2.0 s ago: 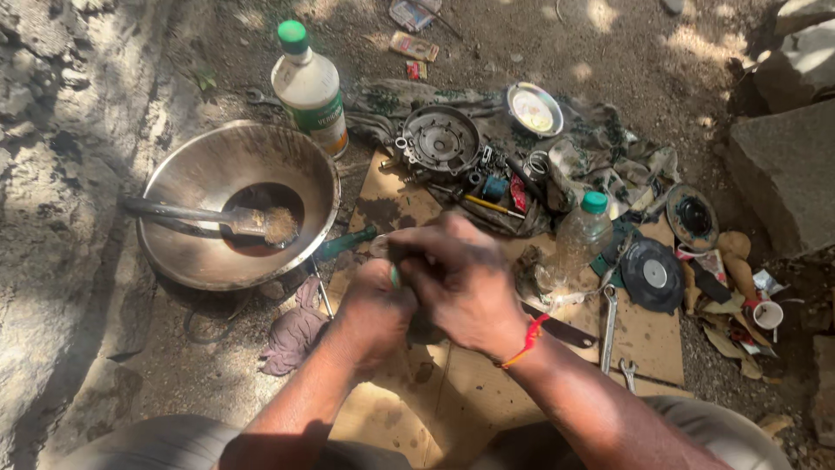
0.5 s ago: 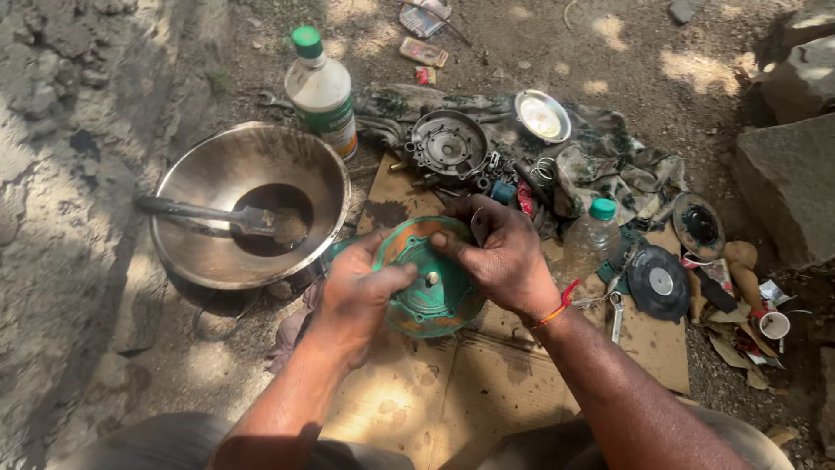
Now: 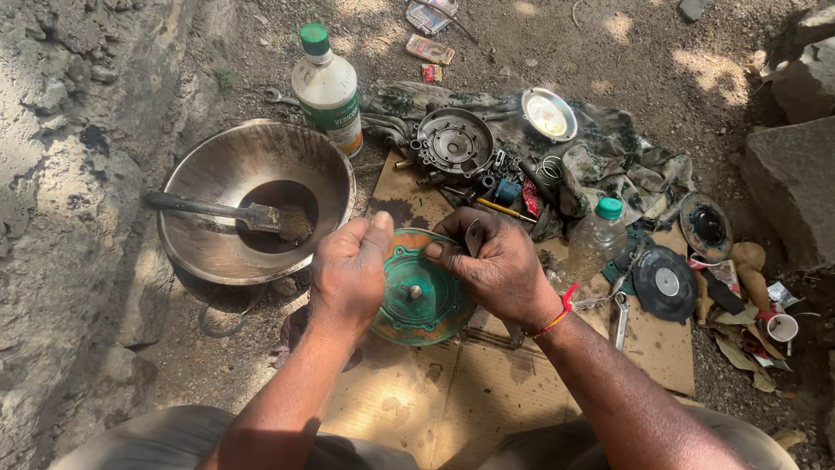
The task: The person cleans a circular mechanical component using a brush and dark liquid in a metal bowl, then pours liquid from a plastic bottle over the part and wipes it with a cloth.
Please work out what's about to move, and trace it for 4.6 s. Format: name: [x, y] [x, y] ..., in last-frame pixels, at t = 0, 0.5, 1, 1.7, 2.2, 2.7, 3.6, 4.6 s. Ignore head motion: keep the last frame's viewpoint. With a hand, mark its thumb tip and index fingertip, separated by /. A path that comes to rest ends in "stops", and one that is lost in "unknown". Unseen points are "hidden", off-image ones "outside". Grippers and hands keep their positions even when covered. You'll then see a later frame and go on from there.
green round diaphragm disc: [416, 290] [431, 293] [419, 306] [436, 272] [409, 257] [414, 271] [430, 303] [419, 269]
flat metal hacksaw blade: [502, 307] [513, 309] [504, 312] [496, 315] [480, 344] [457, 232] [564, 262] [569, 263]
left hand: [385, 216]/[388, 255] [351, 200]/[364, 223] [424, 246]/[417, 236] [390, 234]/[403, 235] [393, 244]/[405, 227] [402, 260]/[410, 220] [429, 284]/[436, 234] [382, 233]/[407, 232]
right hand: [430, 254]/[440, 247] [446, 248]/[455, 251] [441, 262]/[436, 252] [475, 224]/[471, 224] [450, 241]/[445, 236] [451, 225]/[445, 212] [433, 239]/[436, 236] [452, 237]/[454, 232]

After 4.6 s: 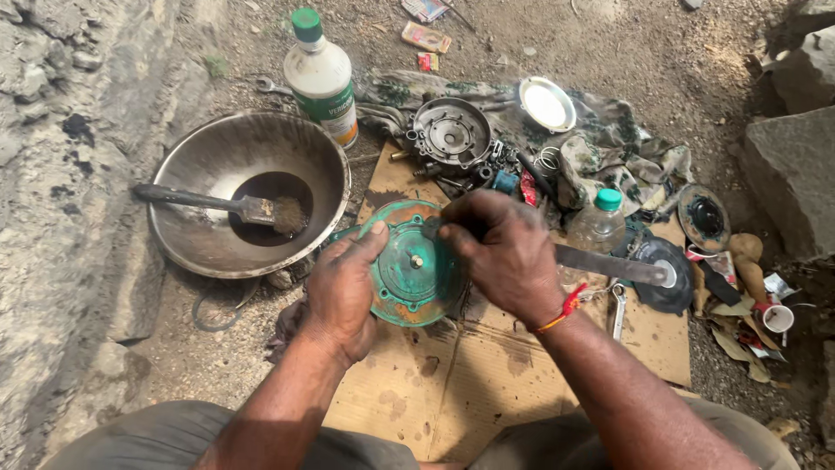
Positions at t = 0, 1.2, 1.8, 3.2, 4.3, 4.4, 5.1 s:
green round diaphragm disc: [415, 262] [414, 275] [405, 274] [387, 238] [408, 230] [388, 214] hidden
flat metal hacksaw blade: [568, 256] [547, 261] [537, 259] [491, 373] stops
clear plastic bottle with green cap: [595, 234] [595, 234] [595, 234] [595, 234] [591, 250] [582, 264] [595, 273]
left hand: [377, 226]/[403, 225] [377, 230]/[408, 239] [373, 225]/[405, 236] [339, 199]/[362, 206] [395, 215]/[398, 202] [380, 202]/[378, 192] [342, 237]/[343, 236]
right hand: [449, 229]/[451, 225] [420, 236]/[436, 227] [413, 258]/[423, 251] [447, 257]/[433, 251] [583, 246]/[555, 212] [606, 249]/[570, 237] [635, 286]/[597, 261]

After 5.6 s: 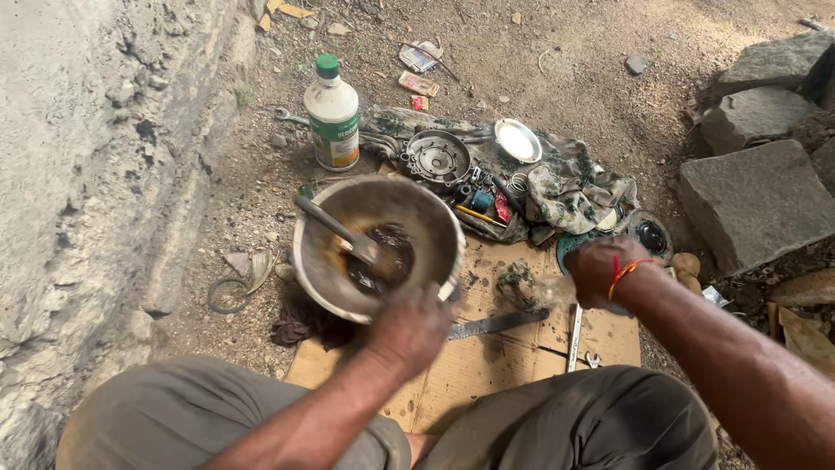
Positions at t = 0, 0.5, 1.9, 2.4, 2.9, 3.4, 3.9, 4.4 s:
green round diaphragm disc: hidden [479, 318] [442, 257] [441, 254] [446, 271] [448, 260] [446, 262] [449, 272]
clear plastic bottle with green cap: [564, 274] [560, 188] [551, 176] [551, 177] [575, 165] [573, 163] [616, 164] [601, 175]
large steel bowl: [377, 249] [404, 277] stops
black-handled paintbrush: [342, 234] [359, 260] stops
left hand: [435, 320]/[427, 320] [466, 311]/[466, 307] [431, 259]/[434, 255] [433, 254]/[435, 247] [424, 239]/[426, 263] [440, 277]/[436, 244] [438, 271]/[432, 245] [435, 266]/[435, 253]
right hand: [593, 291]/[598, 288] [594, 180]/[563, 196] [490, 202]/[498, 194] [502, 199]/[535, 174] [531, 179]/[541, 175] [547, 176]/[549, 161] [577, 184]/[596, 152] [616, 169]/[599, 155]

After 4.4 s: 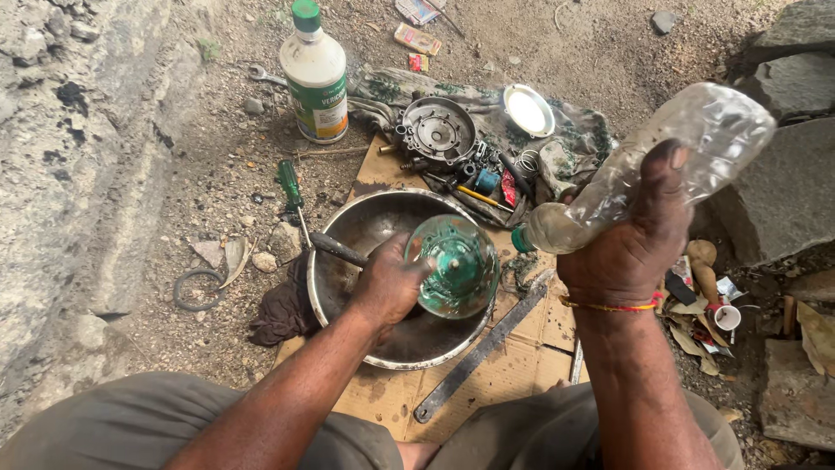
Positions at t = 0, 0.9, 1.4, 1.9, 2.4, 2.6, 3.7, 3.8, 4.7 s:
green round diaphragm disc: [453, 266] [456, 283] [454, 289] [459, 292] [452, 297] [454, 294] [448, 287] [450, 276] [452, 298]
clear plastic bottle with green cap: [647, 171] [593, 189] [595, 187] [583, 190] [590, 188] [592, 189] [594, 188] [587, 187] [577, 190]
left hand: [437, 260]/[437, 244] [439, 248]/[442, 268] [454, 256]/[445, 265] [456, 266]/[464, 259] [450, 257]/[444, 268] [436, 242]/[422, 281] [432, 234]/[423, 265] [444, 257]/[433, 250] [436, 239]/[436, 274]
right hand: [675, 169]/[645, 145] [619, 193]/[578, 179] [620, 183]/[584, 170] [601, 193]/[568, 173] [616, 183]/[576, 173] [617, 187]/[582, 169] [614, 189]/[578, 171] [613, 182]/[585, 163] [597, 196]/[582, 156]

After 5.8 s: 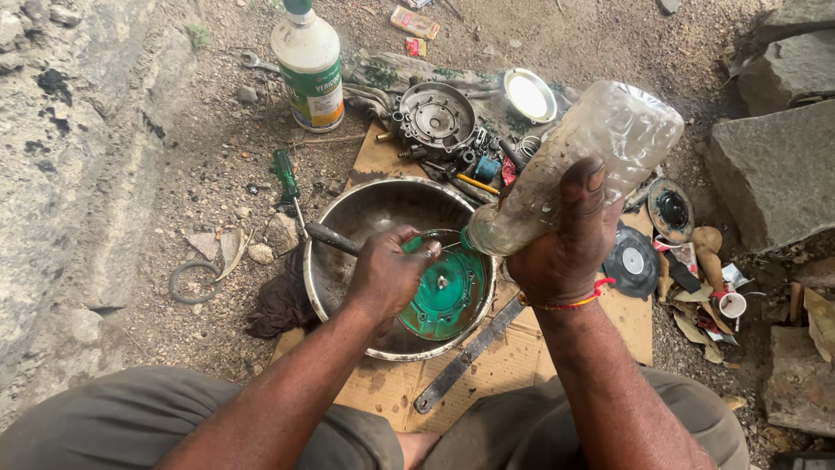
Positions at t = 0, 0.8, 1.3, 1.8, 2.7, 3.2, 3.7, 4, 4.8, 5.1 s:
green round diaphragm disc: [442, 285] [443, 283] [433, 298] [444, 287] [444, 316] [440, 279] [429, 282] [426, 264] [445, 284] [446, 274]
clear plastic bottle with green cap: [577, 170] [577, 170] [569, 173] [567, 177] [577, 169] [594, 166] [579, 171] [584, 168] [570, 172] [584, 168]
left hand: [439, 247]/[436, 253] [443, 236]/[431, 256] [422, 234]/[405, 268] [459, 277]/[443, 268] [445, 331]/[432, 310] [424, 243]/[430, 260] [428, 243]/[421, 249] [425, 243]/[426, 229] [438, 247]/[439, 264] [439, 250]/[435, 250]
right hand: [596, 172]/[594, 126] [599, 170]/[584, 134] [588, 175]/[590, 129] [579, 176]/[578, 135] [593, 168]/[593, 130] [619, 158]/[600, 131] [594, 169]/[587, 125] [606, 163]/[593, 129] [595, 171]/[581, 133] [608, 165]/[588, 137]

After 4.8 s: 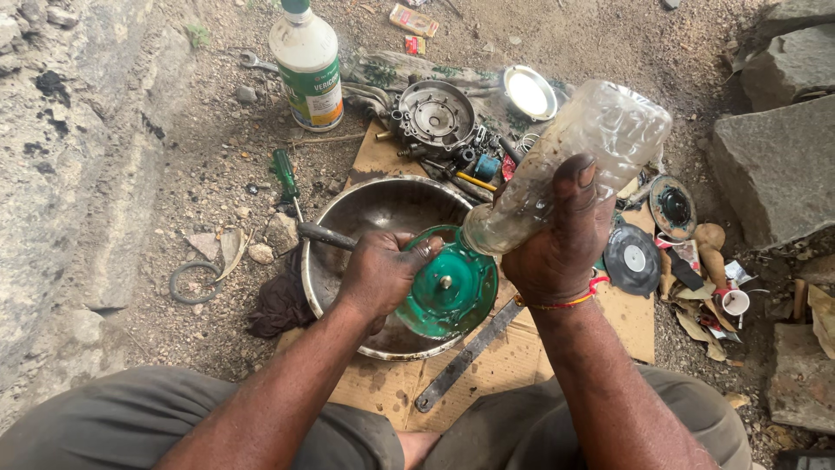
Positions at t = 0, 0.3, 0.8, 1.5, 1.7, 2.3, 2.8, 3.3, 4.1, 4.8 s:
green round diaphragm disc: [445, 282] [446, 272] [426, 249] [428, 237] [440, 267] [449, 246] [429, 232] [444, 265] [440, 270] [420, 282]
clear plastic bottle with green cap: [569, 168] [583, 164] [672, 142] [624, 158] [617, 167] [628, 154] [650, 144] [636, 164] [661, 143] [647, 146]
left hand: [438, 245]/[439, 262] [439, 249]/[435, 248] [407, 230]/[406, 207] [427, 247]/[423, 224] [436, 230]/[421, 251] [423, 239]/[442, 238] [423, 228]/[424, 213] [428, 253]/[458, 208] [416, 256]/[461, 233] [421, 254]/[414, 248]
right hand: [594, 167]/[580, 129] [608, 161]/[587, 133] [703, 141]/[677, 124] [629, 188]/[628, 144] [635, 180]/[598, 162] [651, 147]/[639, 106] [644, 133]/[631, 127] [675, 161]/[610, 170] [695, 147]/[640, 137] [693, 131]/[647, 107]

